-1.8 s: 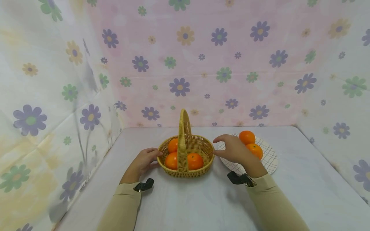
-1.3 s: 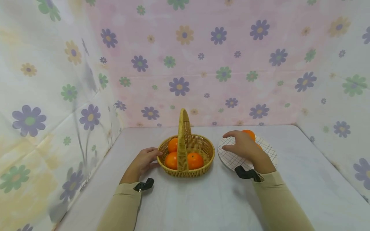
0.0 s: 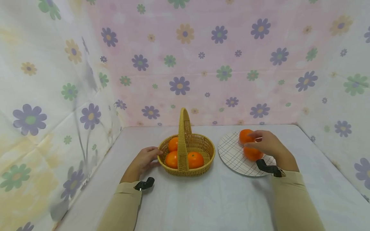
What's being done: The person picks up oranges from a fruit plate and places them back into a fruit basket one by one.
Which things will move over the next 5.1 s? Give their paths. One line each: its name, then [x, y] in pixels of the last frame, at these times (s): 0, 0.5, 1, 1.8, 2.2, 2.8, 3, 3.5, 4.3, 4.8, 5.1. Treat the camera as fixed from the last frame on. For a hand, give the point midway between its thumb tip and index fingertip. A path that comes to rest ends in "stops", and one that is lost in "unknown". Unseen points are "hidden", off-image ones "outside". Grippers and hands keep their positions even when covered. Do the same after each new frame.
orange: [253, 151] [253, 151] [251, 151] [244, 149] [240, 149] [230, 145] [227, 145] [222, 146] [213, 150] [210, 150] [208, 150]
right hand: [242, 141] [246, 149] [245, 150] [237, 148] [234, 148] [224, 145] [221, 145] [215, 146] [206, 151] [203, 151] [201, 150]

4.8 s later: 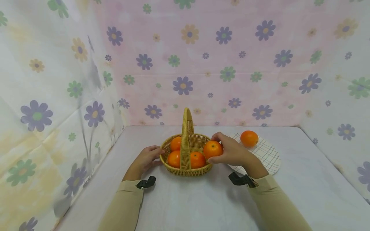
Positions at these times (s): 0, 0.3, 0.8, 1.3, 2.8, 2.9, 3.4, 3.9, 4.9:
orange: [213, 150] [211, 150] [208, 150] [209, 149] [208, 146] [207, 146] stops

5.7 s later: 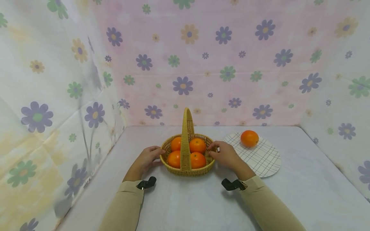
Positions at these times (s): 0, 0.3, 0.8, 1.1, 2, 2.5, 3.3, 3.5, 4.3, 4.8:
orange: [249, 139] [249, 139] [249, 139] [249, 139] [249, 139] [248, 138] [245, 140] [242, 142] [233, 143] [226, 140]
right hand: [205, 151] [207, 149] [215, 141] [222, 138] [237, 135] [241, 136] [238, 136] [236, 137] [227, 142] [218, 137]

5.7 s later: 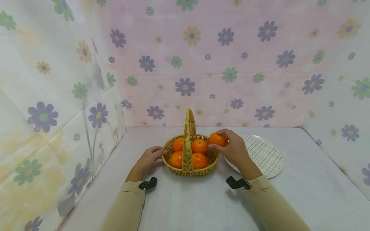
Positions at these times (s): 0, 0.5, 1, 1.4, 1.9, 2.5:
orange: [218, 141] [217, 142] [216, 142] [214, 144] [210, 147] [210, 147]
right hand: [209, 140] [208, 140] [208, 139] [206, 140] [202, 144] [201, 144]

